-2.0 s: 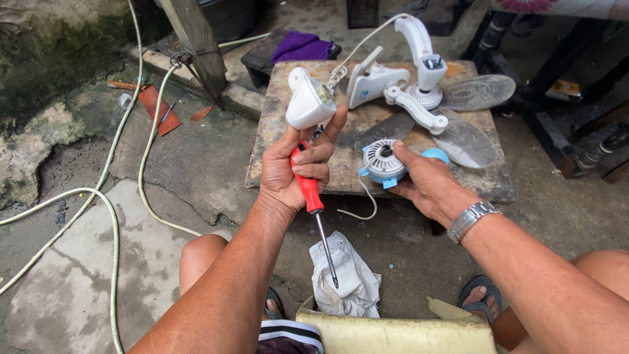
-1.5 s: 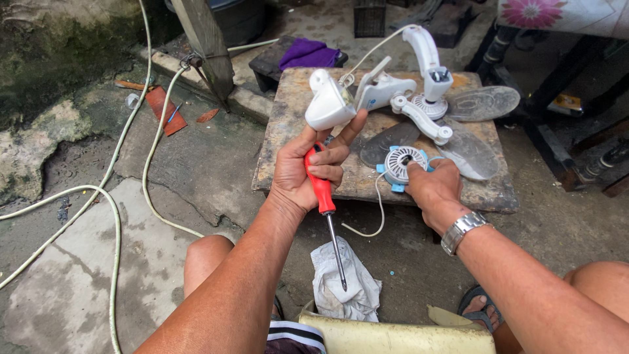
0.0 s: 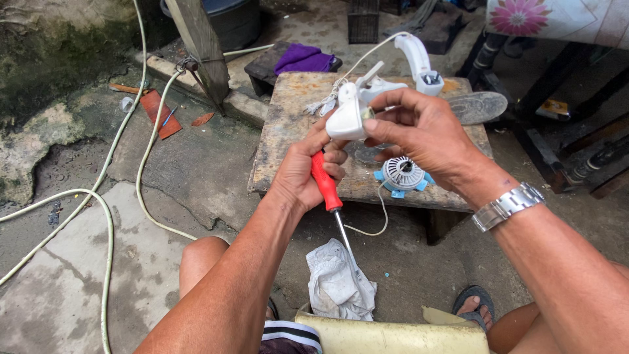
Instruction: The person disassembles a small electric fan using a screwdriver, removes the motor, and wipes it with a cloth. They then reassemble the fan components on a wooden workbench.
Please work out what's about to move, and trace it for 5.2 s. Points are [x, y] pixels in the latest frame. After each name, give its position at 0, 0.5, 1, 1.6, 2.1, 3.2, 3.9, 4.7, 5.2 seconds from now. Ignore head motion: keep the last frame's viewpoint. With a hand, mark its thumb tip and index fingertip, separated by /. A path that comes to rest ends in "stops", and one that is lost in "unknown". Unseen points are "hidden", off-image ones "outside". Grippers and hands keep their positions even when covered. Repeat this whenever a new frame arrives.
white plastic gear housing: [346, 116] [342, 118] [334, 124] [302, 152] [288, 159] stops
red-handled screwdriver: [328, 190] [329, 183] [328, 186] [299, 201] [283, 203] [297, 131] [329, 149] [336, 143] [339, 138]
pale green plastic shaft: [367, 114] [367, 115] [372, 105] [376, 131] [377, 138] [390, 140] [389, 144] [386, 137] [381, 140]
left hand: [331, 125]/[339, 112] [324, 115]/[337, 120] [315, 113]/[330, 123] [286, 154]/[285, 149] [271, 157]/[266, 161] [282, 120]/[283, 122] [323, 166]/[320, 149] [327, 168]/[331, 163] [345, 174]/[348, 174]
right hand: [370, 126]/[371, 109] [381, 117]/[385, 106] [392, 106]/[384, 96] [392, 124]/[385, 114] [393, 129]/[383, 119] [383, 157]/[393, 123] [382, 158]/[394, 151] [380, 151]/[388, 146] [374, 153]/[383, 147]

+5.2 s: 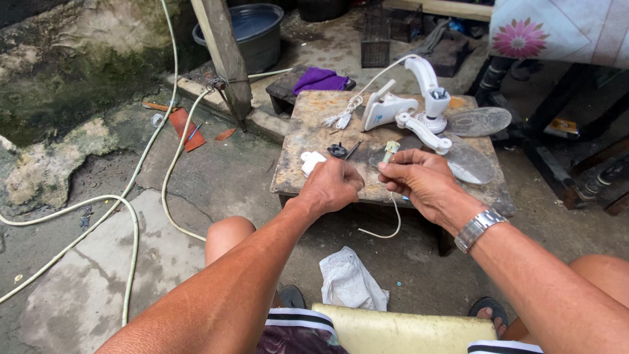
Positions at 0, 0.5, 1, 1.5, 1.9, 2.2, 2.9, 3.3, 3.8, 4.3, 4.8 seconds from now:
pale green plastic shaft: [389, 153] [370, 151] [323, 134] [285, 119] [248, 92] [293, 102] [363, 168] [367, 167] hidden hidden hidden
white cloth rag: [351, 282] [351, 282] [351, 282] [351, 282] [235, 295] [260, 302] [325, 273] [333, 260] [353, 242] [355, 247] [353, 236]
left hand: [356, 184]/[359, 185] [342, 260]/[345, 250] [289, 271]/[296, 252] [247, 283]/[266, 268] [239, 266]/[229, 250] [273, 251]/[265, 250] [331, 200]/[347, 205] [323, 167]/[338, 167] [354, 153]/[347, 133] [377, 141]/[363, 150] [348, 136]/[352, 141]
right hand: [383, 165]/[391, 160] [365, 166]/[373, 160] [319, 150]/[327, 144] [280, 141]/[292, 134] [249, 127]/[262, 116] [292, 130]/[300, 118] [360, 181]/[365, 174] [367, 181]/[371, 176] [362, 184]/[362, 174] [365, 166]/[365, 155] [358, 163]/[358, 153]

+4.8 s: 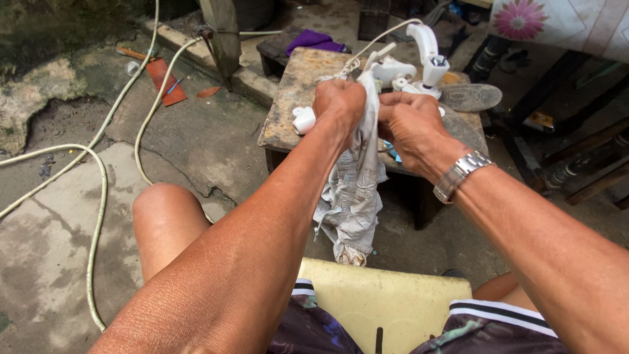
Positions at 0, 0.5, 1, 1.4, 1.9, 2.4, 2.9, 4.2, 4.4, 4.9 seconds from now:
pale green plastic shaft: hidden hidden hidden [370, 87] [373, 87] [377, 88] [384, 82] hidden hidden [397, 69]
white cloth rag: [354, 187] [361, 192] [363, 191] [361, 195] [363, 194] [366, 190] [373, 188] [373, 186] [367, 187] [367, 186]
left hand: [360, 85]/[364, 92] [369, 83]/[370, 83] [373, 85]/[375, 90] [359, 89]/[365, 85] [364, 76]/[370, 82] [360, 86]/[370, 86] [369, 80]/[374, 76] [394, 73]/[395, 64] [379, 73]/[384, 72] [381, 67]/[389, 65]
right hand: [371, 111]/[371, 103] [376, 101]/[375, 101] [377, 108]/[376, 110] [372, 103]/[368, 107] [372, 100]/[370, 107] [384, 86]/[370, 99] [391, 82]/[378, 96] [408, 80]/[397, 91] [388, 93]/[386, 97] [395, 86]/[384, 94]

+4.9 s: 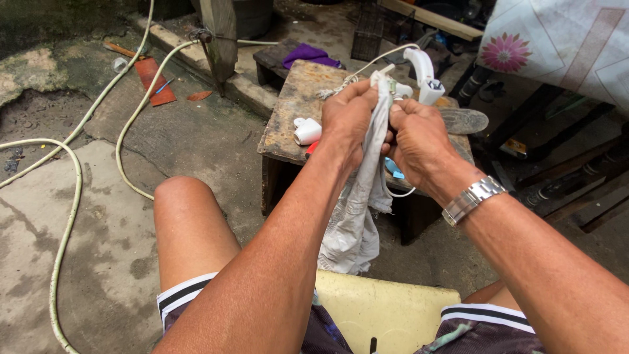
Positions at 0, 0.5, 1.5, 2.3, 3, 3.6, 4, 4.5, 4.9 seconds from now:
pale green plastic shaft: [392, 88] [390, 92] [387, 98] [394, 102] hidden hidden hidden [380, 95] [400, 79]
left hand: [377, 85]/[384, 84] [379, 98]/[383, 93] [386, 116]/[399, 102] [384, 107]/[387, 101] [399, 89]/[403, 94] [391, 71]/[383, 87] [386, 69]/[378, 97] [344, 82]/[363, 93] [351, 91]/[371, 91]
right hand: [389, 104]/[379, 110] [388, 107]/[379, 111] [387, 124]/[386, 126] [399, 110]/[384, 116] [398, 109]/[385, 121] [390, 111]/[381, 116] [392, 106]/[389, 114] [377, 105]/[378, 115] [399, 93]/[396, 90]

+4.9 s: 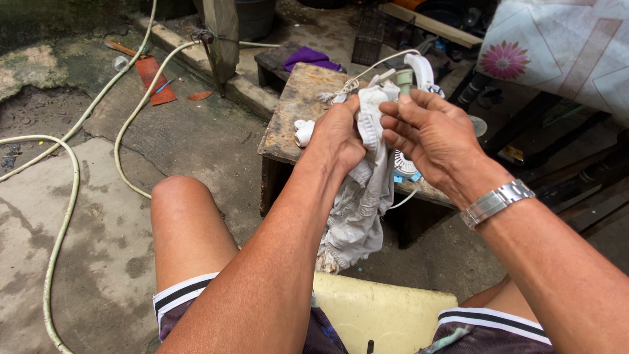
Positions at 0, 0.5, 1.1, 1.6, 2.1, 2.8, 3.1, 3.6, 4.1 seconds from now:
left hand: [354, 94]/[374, 95] [392, 85]/[382, 71] [385, 81]/[389, 80] [386, 75]/[390, 69] [384, 70]/[389, 68] [399, 73]/[404, 72] [394, 78]/[396, 88] [389, 79]/[389, 82] [388, 88]/[388, 91]
right hand: [403, 97]/[399, 95] [402, 107]/[404, 100] [394, 105]/[396, 99] [393, 95]/[389, 99] [407, 88]/[394, 85] [404, 89]/[392, 93] [395, 93]/[394, 96] [388, 91]/[388, 89] [391, 103]/[392, 92]

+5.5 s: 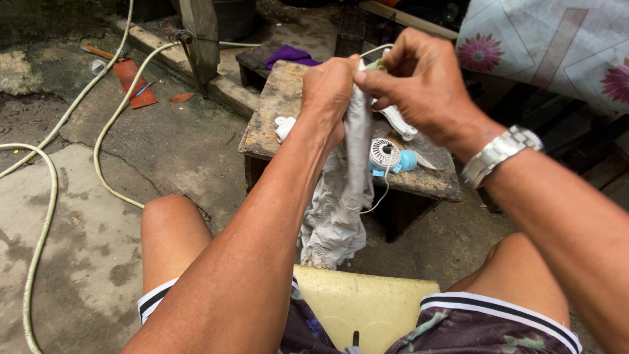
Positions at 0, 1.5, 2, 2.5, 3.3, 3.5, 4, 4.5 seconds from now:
pale green plastic shaft: [372, 67] [390, 58] [390, 73] [389, 88] [394, 105] [391, 113] [432, 62] [447, 62]
white cloth rag: [342, 182] [341, 181] [341, 190] [331, 187] [340, 180] [345, 180] [364, 157] [364, 150]
left hand: [355, 63]/[364, 68] [375, 60]/[373, 45] [366, 75]/[365, 73] [339, 80]/[349, 78] [344, 65]/[359, 66] [347, 55]/[350, 46] [369, 67]/[373, 70] [377, 39]/[383, 56]
right hand: [363, 70]/[381, 67] [390, 69]/[361, 75] [375, 86]/[372, 99] [386, 89]/[399, 85] [376, 114]/[374, 99] [367, 116]/[368, 115] [409, 58]/[403, 56] [420, 62]/[418, 56]

